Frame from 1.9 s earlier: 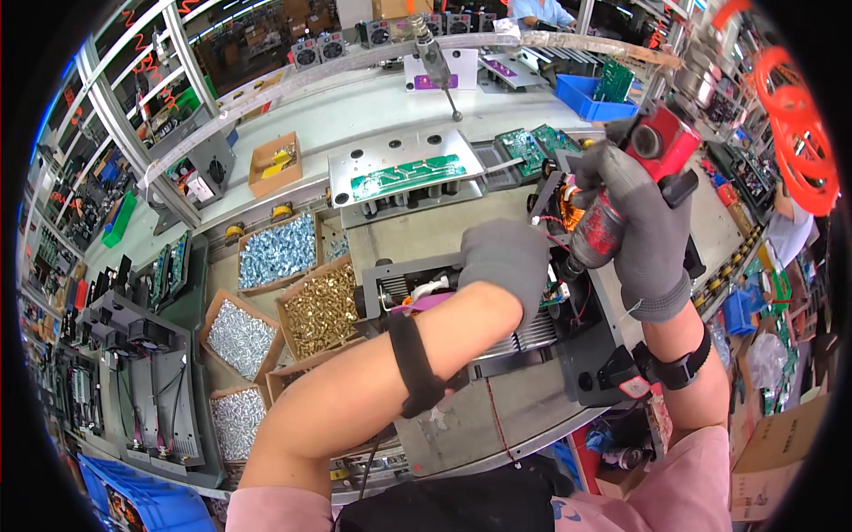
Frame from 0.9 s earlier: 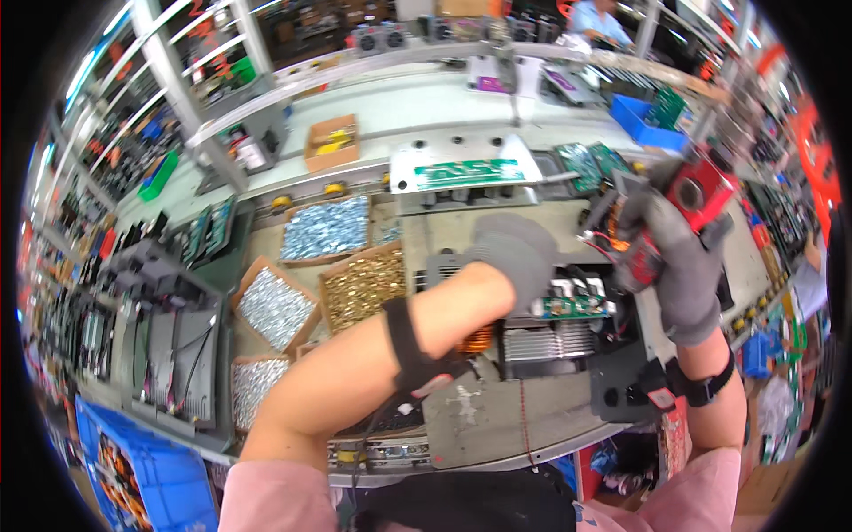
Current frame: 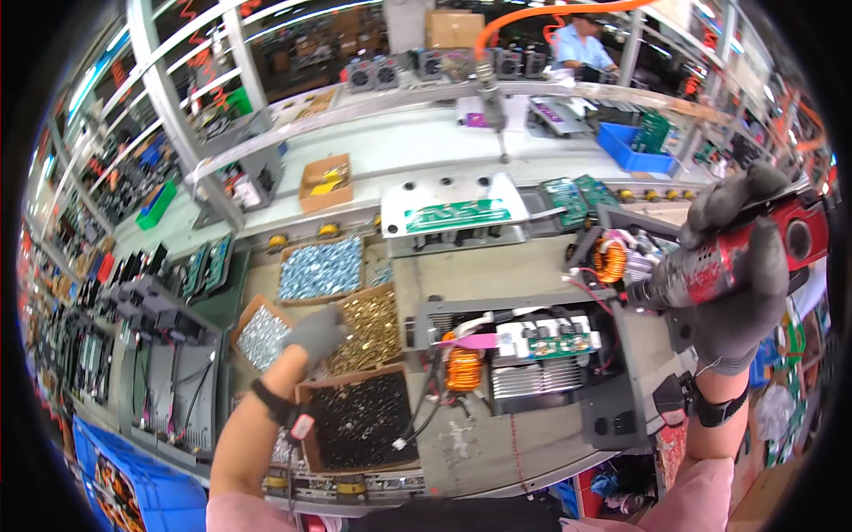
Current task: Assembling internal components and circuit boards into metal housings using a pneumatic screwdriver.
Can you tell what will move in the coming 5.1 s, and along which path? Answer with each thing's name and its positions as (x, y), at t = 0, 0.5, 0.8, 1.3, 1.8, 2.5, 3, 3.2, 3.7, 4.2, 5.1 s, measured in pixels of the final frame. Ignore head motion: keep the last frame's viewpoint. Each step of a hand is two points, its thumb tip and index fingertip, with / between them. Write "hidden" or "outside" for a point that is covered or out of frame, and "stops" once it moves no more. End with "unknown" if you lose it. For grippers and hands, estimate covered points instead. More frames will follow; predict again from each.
red pneumatic screwdriver: (729, 261) (801, 304) (796, 276) (779, 250) (769, 246) (768, 245) (768, 245) (756, 242) (738, 250) (743, 227) (720, 206)
brass screws: (338, 327) (677, 246) (693, 250) (683, 221) (665, 223) (672, 217) (670, 224) hidden hidden hidden hidden
left hand: (341, 328)/(337, 322) (681, 231)/(664, 259) (698, 235)/(678, 260) (683, 200)/(679, 222) (672, 199)/(665, 226) (669, 203)/(670, 222) (668, 220)/(660, 222) (649, 228)/(632, 223) (632, 251)/(636, 240) (640, 247)/(630, 220) (640, 233)/(630, 218)
right hand: (768, 233)/(740, 156) (830, 322)/(830, 261) (815, 282)/(812, 241) (793, 253)/(791, 222) (780, 256)/(787, 230) (776, 254)/(785, 227) (788, 245)/(787, 216) (780, 232)/(773, 212) (756, 231)/(746, 219) (754, 202)/(745, 192) (728, 180)/(721, 179)

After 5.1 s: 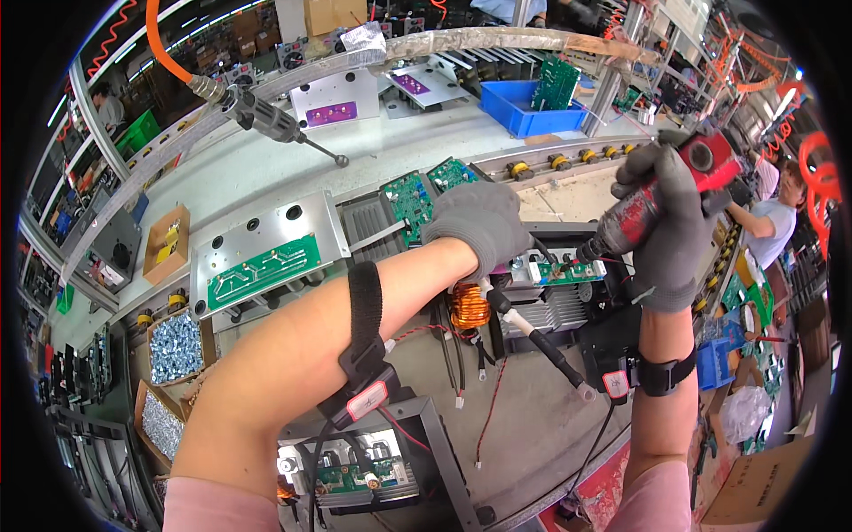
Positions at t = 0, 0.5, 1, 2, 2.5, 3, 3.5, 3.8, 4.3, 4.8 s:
red pneumatic screwdriver: (655, 199) (629, 169) (791, 262) (812, 353) (815, 330) (718, 206) (683, 197) (676, 197) (660, 189) (656, 178)
left hand: (520, 240)/(505, 215) (510, 201)/(514, 196) (546, 182)/(546, 196) (594, 272)/(573, 271) (580, 217)/(567, 232) (572, 239)/(557, 256) (564, 245)/(556, 239) (564, 228)/(559, 222) (553, 242)/(534, 229) (517, 255)/(515, 238)
right hand: (671, 151)/(655, 147) (612, 146)/(607, 126) (823, 254)/(820, 173) unknown

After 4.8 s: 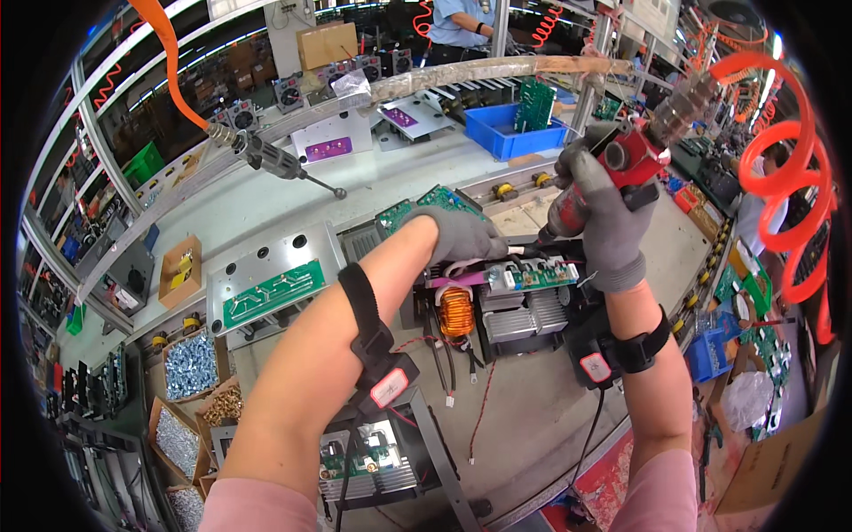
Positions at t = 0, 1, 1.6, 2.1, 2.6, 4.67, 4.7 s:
red pneumatic screwdriver: (602, 184) (689, 433) hidden hidden hidden (640, 507) (640, 507)
metal housing with circuit board and coil: (366, 463) (366, 463) (366, 463) (357, 460) (352, 464) (508, 389) (508, 389)
metal housing with circuit board and coil: (523, 302) (526, 296) (507, 308) stops
grey conveyor pallet board: (466, 399) (466, 399) (466, 399) (449, 388) (444, 395) (481, 370) (493, 368)
left hand: (498, 267)/(499, 253) (475, 249)/(479, 222) (249, 471)/(210, 411) (270, 454)/(241, 407) (269, 443)/(242, 402) (401, 473)/(399, 451) (401, 478)/(401, 454)
right hand: (584, 160)/(591, 130) (672, 447)/(698, 428) (655, 320)/(666, 316) (660, 284)/(689, 267) (639, 304)/(633, 269) (443, 490)/(426, 475) (455, 484)/(437, 470)

